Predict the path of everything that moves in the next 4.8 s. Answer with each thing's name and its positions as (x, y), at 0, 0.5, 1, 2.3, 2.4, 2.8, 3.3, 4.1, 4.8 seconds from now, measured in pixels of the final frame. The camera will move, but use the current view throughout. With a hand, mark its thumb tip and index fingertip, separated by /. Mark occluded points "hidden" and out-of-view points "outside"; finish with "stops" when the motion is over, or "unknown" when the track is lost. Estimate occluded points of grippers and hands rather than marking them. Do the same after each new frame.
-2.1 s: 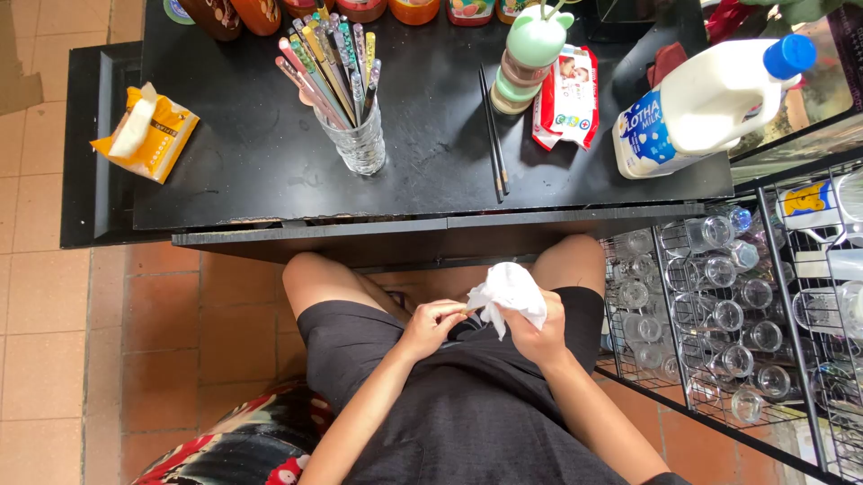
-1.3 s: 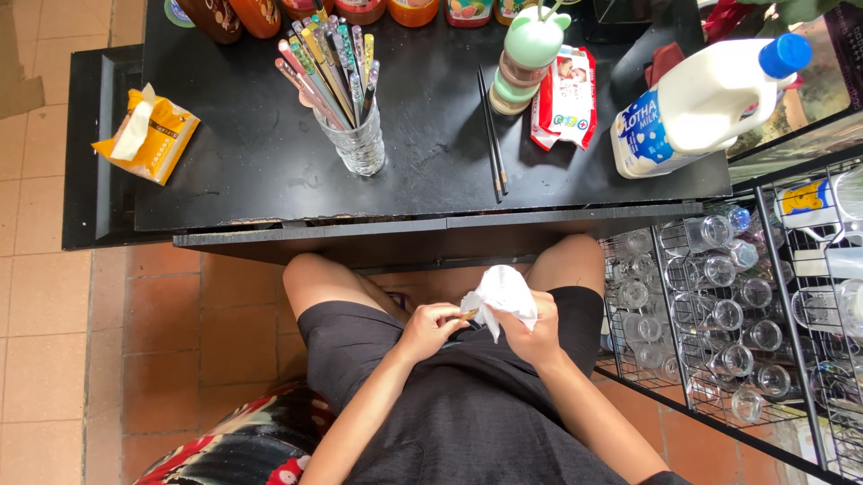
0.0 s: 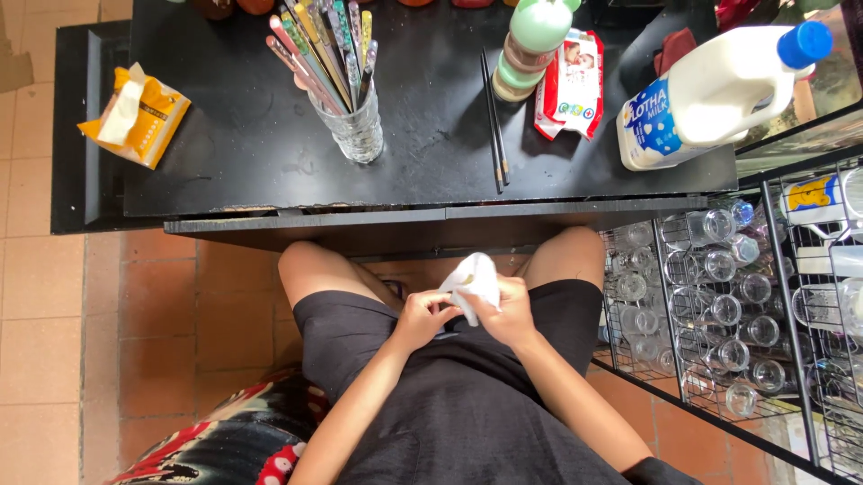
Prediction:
white wet wipe: (472, 282) (474, 283) (506, 276) (463, 285) (463, 287) (509, 249) (458, 284) (470, 278) (483, 270)
yellow chopstick: (464, 284) (473, 279) (480, 291) (464, 274) (466, 275) (482, 276) (462, 266) (463, 284) (477, 278)
right hand: (465, 291)/(463, 289) (467, 292)/(466, 289) (491, 285)/(490, 281) (457, 295)/(457, 288) (458, 296)/(460, 292) (497, 259)/(498, 253) (453, 291)/(455, 288) (460, 288)/(458, 282) (473, 282)/(471, 271)

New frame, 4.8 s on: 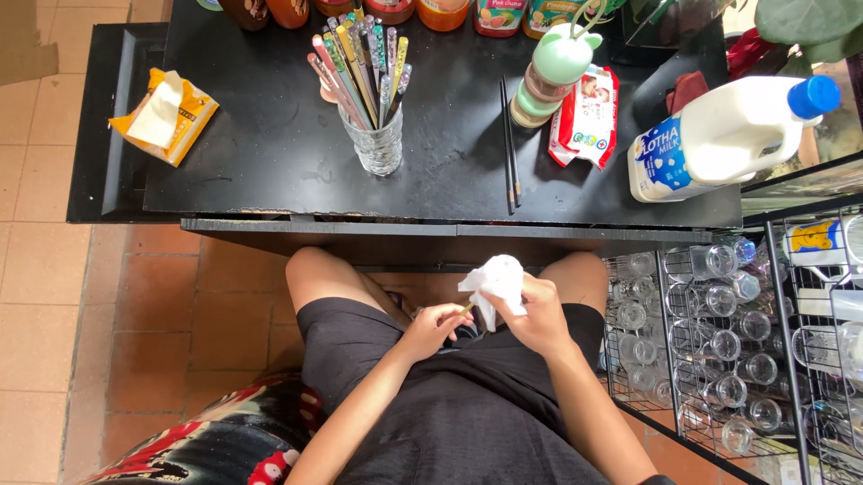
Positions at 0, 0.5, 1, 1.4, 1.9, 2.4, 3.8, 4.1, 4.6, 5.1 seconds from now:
white wet wipe: (496, 284) (463, 295) (504, 272) (486, 278) (518, 276) (485, 288) (475, 303) (528, 267) (463, 307) (555, 261)
yellow chopstick: (484, 292) (469, 271) (483, 290) (481, 278) (493, 293) (477, 288) (485, 283) (494, 291) (470, 285) (505, 284)
left hand: (465, 316)/(471, 316) (456, 317)/(459, 313) (465, 319)/(469, 316) (468, 324)/(454, 322) (469, 328)/(472, 322) (462, 317)/(470, 318) (465, 329)/(462, 325) (466, 328)/(471, 324) (453, 319)/(454, 319) (458, 313)/(465, 310)
right hand: (485, 295)/(484, 284) (459, 303)/(458, 295) (491, 281)/(488, 277) (481, 286)/(479, 284) (507, 287)/(505, 284) (478, 295)/(476, 292) (471, 310)/(469, 305) (516, 274)/(513, 270) (456, 313)/(456, 311) (548, 262)/(550, 252)

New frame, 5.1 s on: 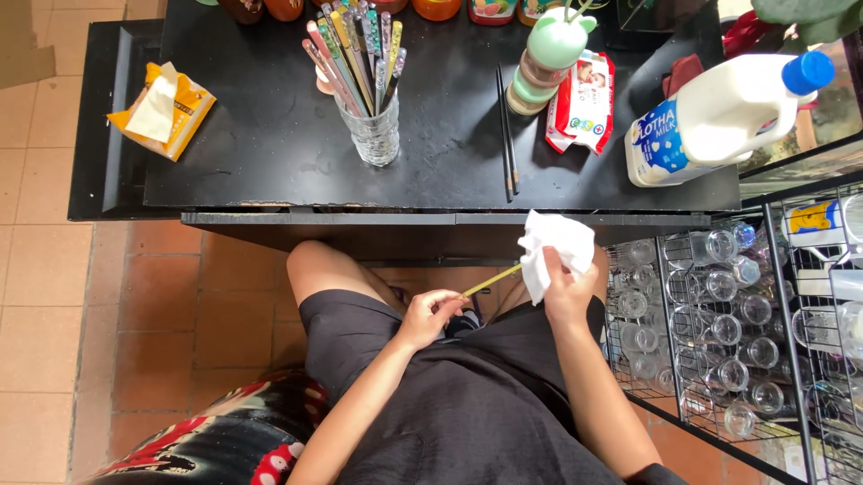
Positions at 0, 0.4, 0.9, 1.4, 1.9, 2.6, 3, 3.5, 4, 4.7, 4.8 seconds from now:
white wet wipe: (554, 248) (522, 267) (503, 281) (492, 282) (478, 295) (483, 293) (491, 291) (502, 284) (513, 277) (533, 272) (537, 271)
right hand: (548, 249)/(550, 239) (513, 267)/(514, 257) (493, 282)/(493, 277) (481, 286)/(481, 281) (469, 296)/(470, 289) (474, 296)/(472, 290) (482, 294)/(481, 288) (494, 286)/(492, 282) (503, 278)/(502, 271) (521, 273)/(521, 265) (525, 271)/(525, 265)

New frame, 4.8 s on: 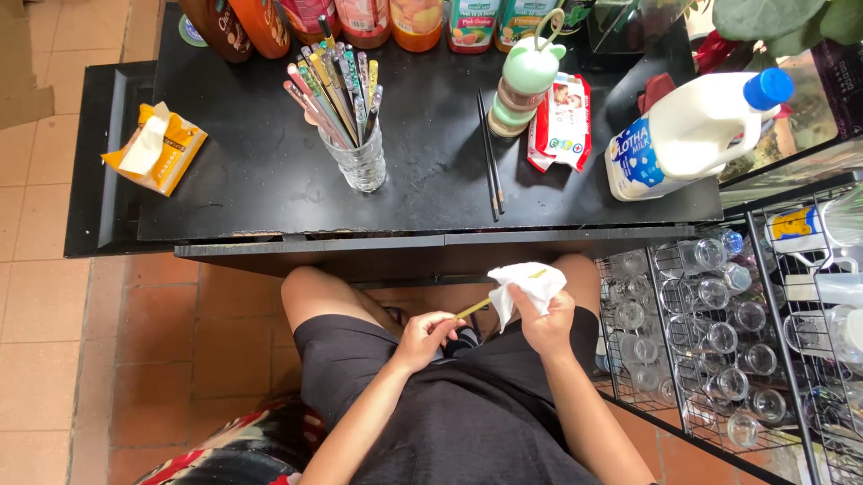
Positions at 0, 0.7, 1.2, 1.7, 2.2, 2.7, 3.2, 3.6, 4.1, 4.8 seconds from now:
white wet wipe: (526, 287) (547, 278) (552, 276) (555, 272) (551, 282) (537, 288) (514, 291) (504, 290) (486, 303) (542, 275)
right hand: (514, 288)/(514, 281) (533, 282)/(534, 273) (538, 283)/(543, 271) (542, 279)/(548, 266) (537, 283)/(545, 268) (525, 290)/(527, 280) (503, 296)/(503, 289) (495, 295)/(494, 290) (472, 308)/(471, 301) (534, 274)/(534, 265)

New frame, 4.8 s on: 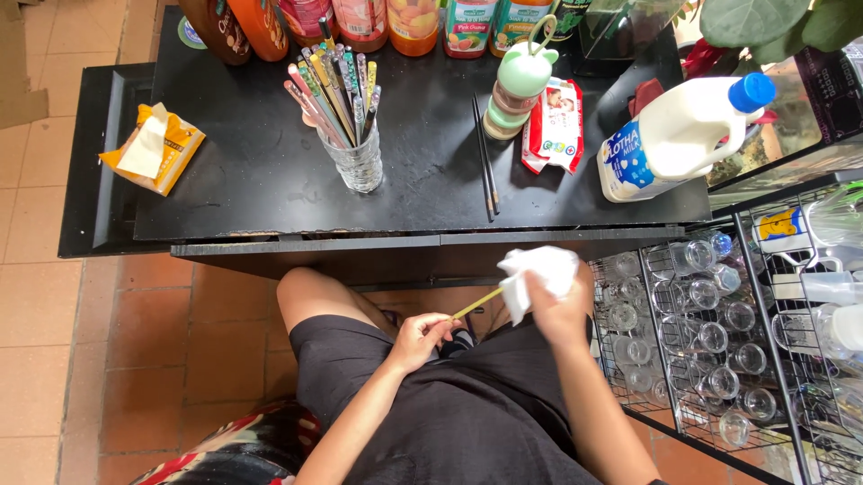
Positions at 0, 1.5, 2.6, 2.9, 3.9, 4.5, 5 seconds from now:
white wet wipe: (537, 275) (490, 314) (495, 307) (487, 302) (581, 226) (567, 160) (516, 227)
yellow chopstick: (491, 295) (485, 163) stops
black chopstick: hidden hidden (427, 267) (473, 291) (479, 269) stops
left hand: (448, 324)/(458, 322) (361, 136)/(347, 111) (401, 361)/(414, 349) (458, 359)/(465, 354) (475, 319)/(482, 315) (481, 311)/(489, 306) (476, 330)/(485, 328)
right hand: (529, 274)/(528, 265) (483, 327)/(483, 321) (506, 308)/(485, 299) (490, 305)/(462, 294) (618, 214)/(591, 200) (586, 172)/(564, 166) (501, 251)/(514, 236)

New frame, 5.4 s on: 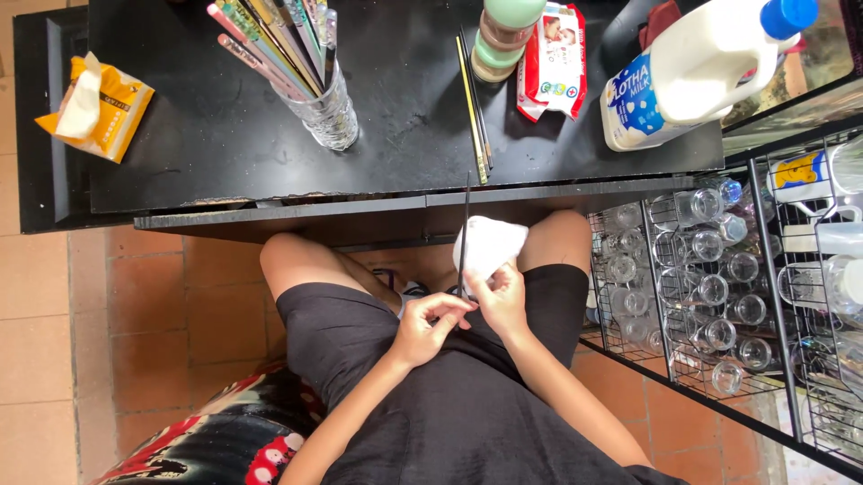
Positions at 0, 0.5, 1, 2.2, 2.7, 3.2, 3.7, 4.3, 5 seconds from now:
white wet wipe: (488, 247) (476, 262) (508, 249) (494, 247) (480, 249) (468, 258) (470, 253) (455, 263) (488, 256)
black chopstick: (464, 240) (458, 241) (466, 244) (477, 267) (472, 272) (466, 273) (466, 271) (456, 263) (478, 271)
left hand: (460, 312)/(469, 308) (456, 309)/(460, 307) (457, 312)/(465, 312) (450, 297)/(455, 287) (448, 295)/(455, 286) (453, 300)/(448, 295) (451, 291)/(451, 283) (452, 292)/(458, 285) (449, 287)/(458, 277)
right hand: (470, 272)/(470, 263) (476, 275)/(462, 277) (490, 254)/(500, 253) (488, 255)/(482, 243) (482, 263)/(470, 255) (477, 274)/(470, 266) (476, 265)/(469, 260) (458, 275)/(449, 268) (494, 269)/(488, 259)

